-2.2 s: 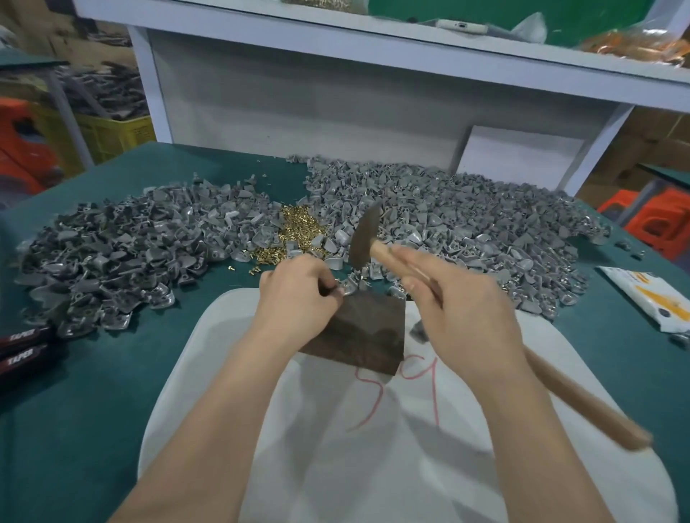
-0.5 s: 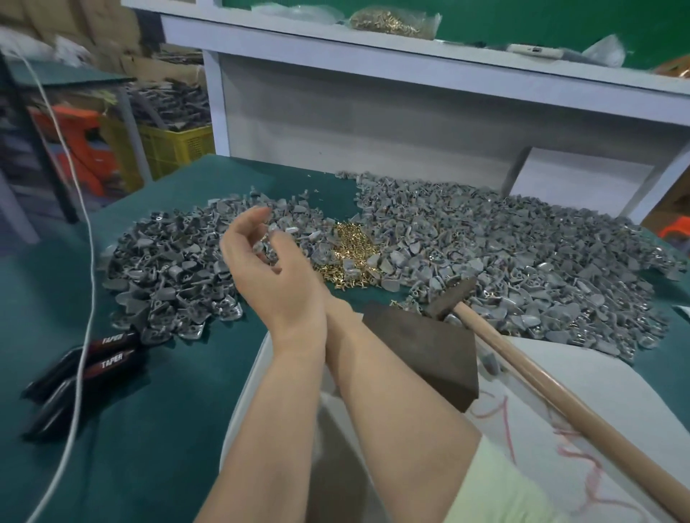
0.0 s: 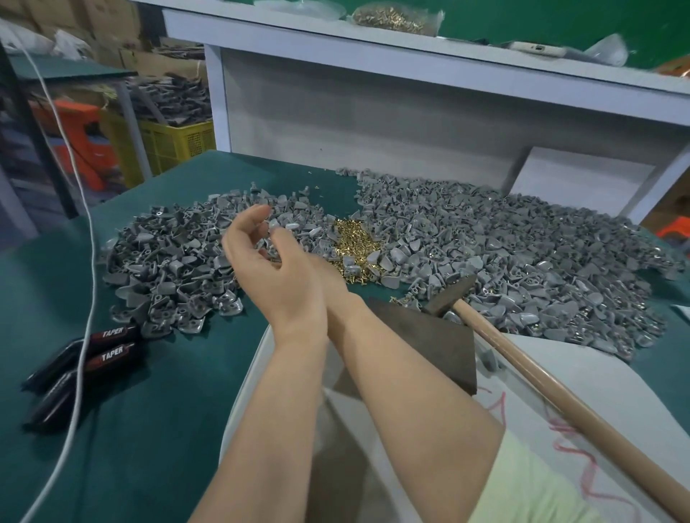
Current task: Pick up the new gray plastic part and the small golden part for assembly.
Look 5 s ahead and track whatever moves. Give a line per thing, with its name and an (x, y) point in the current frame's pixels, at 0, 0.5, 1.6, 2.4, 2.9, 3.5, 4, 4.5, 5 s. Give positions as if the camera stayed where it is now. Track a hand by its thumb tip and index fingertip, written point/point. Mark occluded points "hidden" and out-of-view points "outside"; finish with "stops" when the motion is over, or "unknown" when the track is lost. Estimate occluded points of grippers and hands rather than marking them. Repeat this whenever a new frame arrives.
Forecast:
small gray plastic part: hidden (294, 229) (296, 228) (437, 294) (438, 296) (423, 318) (421, 316) (428, 318) (422, 316)
tiny golden rivet: hidden hidden hidden (442, 290) (441, 291) hidden hidden (435, 309) hidden
left hand: (274, 232)/(268, 207) (287, 231)/(282, 206) (295, 234)/(293, 221) (434, 307)/(438, 299) (439, 299)/(437, 292) (429, 320)/(424, 320) (422, 317)/(416, 318) (427, 317)/(419, 319) (422, 316)/(419, 320)

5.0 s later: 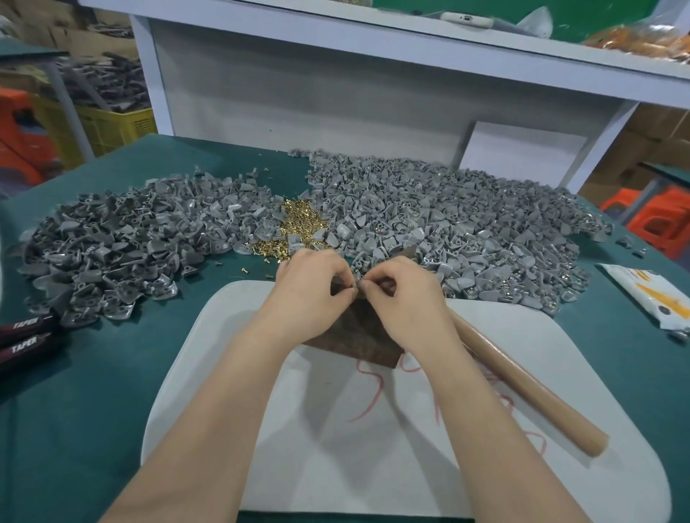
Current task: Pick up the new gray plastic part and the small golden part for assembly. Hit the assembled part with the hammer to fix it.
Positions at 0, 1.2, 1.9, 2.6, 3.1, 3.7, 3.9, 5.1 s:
hammer with wooden handle: (482, 346) (482, 346) (482, 346) (492, 307) (495, 320) (493, 326) (485, 340) (479, 344)
left hand: (357, 285)/(353, 289) (359, 285)/(353, 289) (361, 287)/(354, 291) (346, 282)/(340, 292) (349, 283)/(341, 292) (344, 281)/(346, 291) (346, 278)/(344, 286) (200, 235)/(189, 222)
right hand: (361, 281)/(358, 285) (362, 282)/(358, 284) (374, 276)/(363, 272) (432, 247)/(428, 212) (410, 262)/(397, 223) (420, 264)/(411, 233) (403, 282)/(410, 271) (242, 253)/(246, 255)

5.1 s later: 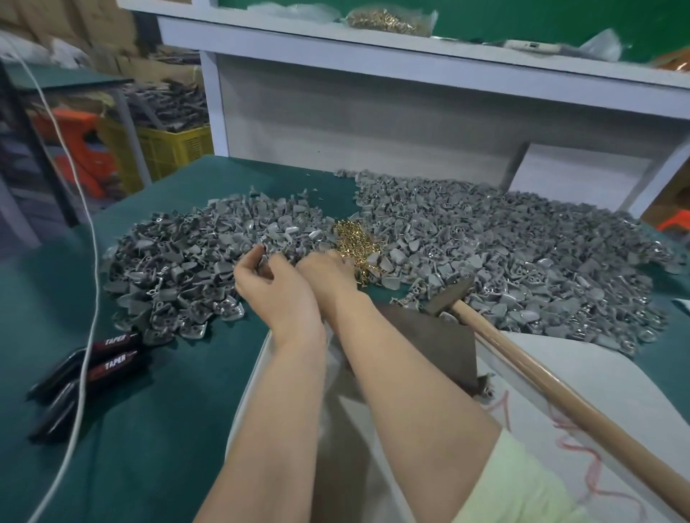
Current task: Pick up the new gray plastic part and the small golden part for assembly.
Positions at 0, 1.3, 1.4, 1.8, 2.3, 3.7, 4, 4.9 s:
small gray plastic part: hidden (371, 250) (419, 270) (427, 334) (427, 334) (424, 322) stops
tiny golden rivet: hidden hidden hidden (454, 296) (440, 291) hidden hidden hidden
left hand: (271, 261)/(262, 248) (373, 249)/(368, 238) (414, 272)/(411, 264) (411, 285)/(426, 276) (430, 293)/(440, 293) (421, 320)/(419, 323) stops
right hand: (301, 276)/(303, 277) (376, 254)/(375, 253) (424, 264)/(421, 258) (455, 301)/(453, 296) (438, 296)/(442, 286) (424, 315)/(425, 322) (431, 313)/(430, 318) (426, 312)/(424, 315)

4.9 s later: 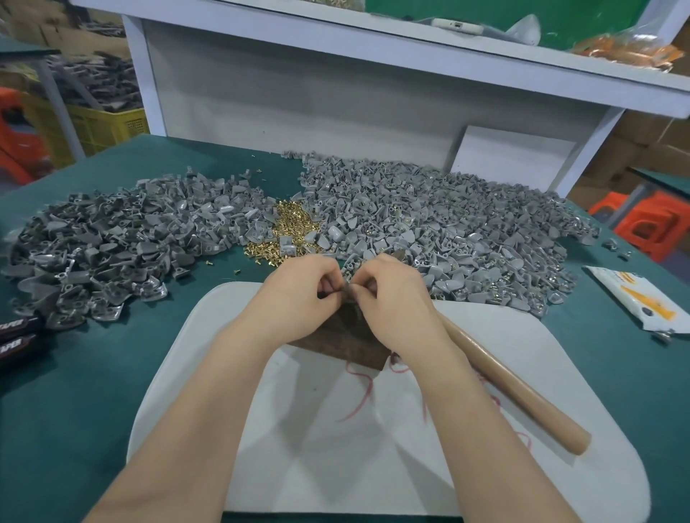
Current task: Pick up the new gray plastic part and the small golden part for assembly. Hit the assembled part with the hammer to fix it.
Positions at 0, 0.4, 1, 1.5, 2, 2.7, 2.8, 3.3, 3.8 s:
hammer with wooden handle: (469, 347) (469, 347) (469, 347) (469, 347) (469, 347) (468, 341) (474, 325) (475, 315) (473, 342)
left hand: (347, 290)/(342, 292) (345, 290)/(341, 292) (346, 289)/(342, 293) (345, 290)/(341, 294) (345, 291)/(341, 293) (333, 282)/(332, 285) stops
right hand: (350, 282)/(350, 286) (352, 282)/(347, 284) (355, 284)/(349, 290) (356, 284)/(354, 290) (357, 286)/(356, 292) (415, 282)/(426, 287) (419, 266)/(421, 255) (413, 270)/(401, 223) (401, 286)/(387, 239)

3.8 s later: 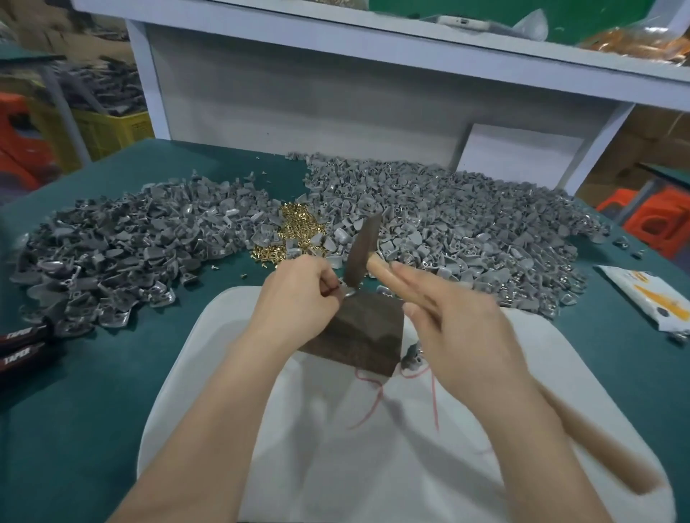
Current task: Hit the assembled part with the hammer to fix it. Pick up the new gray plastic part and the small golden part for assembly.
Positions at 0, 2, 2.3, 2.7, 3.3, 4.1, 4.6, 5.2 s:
small gray plastic part: hidden hidden (242, 215) (223, 214) (240, 214) (370, 271) (364, 263) (356, 291)
left hand: (340, 287)/(338, 291) (200, 218)/(179, 196) (244, 222)/(237, 199) (209, 222)/(213, 208) (247, 205)/(245, 208) (357, 290)/(369, 276) (358, 266)/(363, 268) (358, 298)/(342, 293)
right hand: (411, 290)/(395, 243) (241, 240)/(240, 242) (282, 224)/(271, 219) (274, 251)/(267, 247) (277, 231)/(277, 236) (376, 272)/(370, 262) (364, 268)/(364, 256) (360, 281)/(358, 284)

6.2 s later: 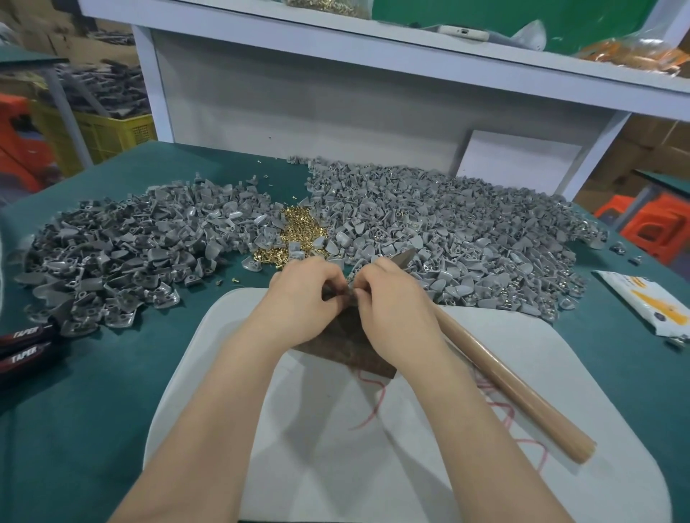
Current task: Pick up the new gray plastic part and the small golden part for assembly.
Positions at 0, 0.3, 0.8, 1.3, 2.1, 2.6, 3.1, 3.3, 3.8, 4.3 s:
right hand: (356, 281)/(353, 283) (357, 283)/(353, 284) (360, 287)/(354, 289) (360, 283)/(354, 287) (363, 280)/(352, 277) (373, 279)/(360, 279) (356, 287)/(351, 289) (356, 285)/(351, 291) (358, 288)/(353, 291) (396, 268)/(391, 269)

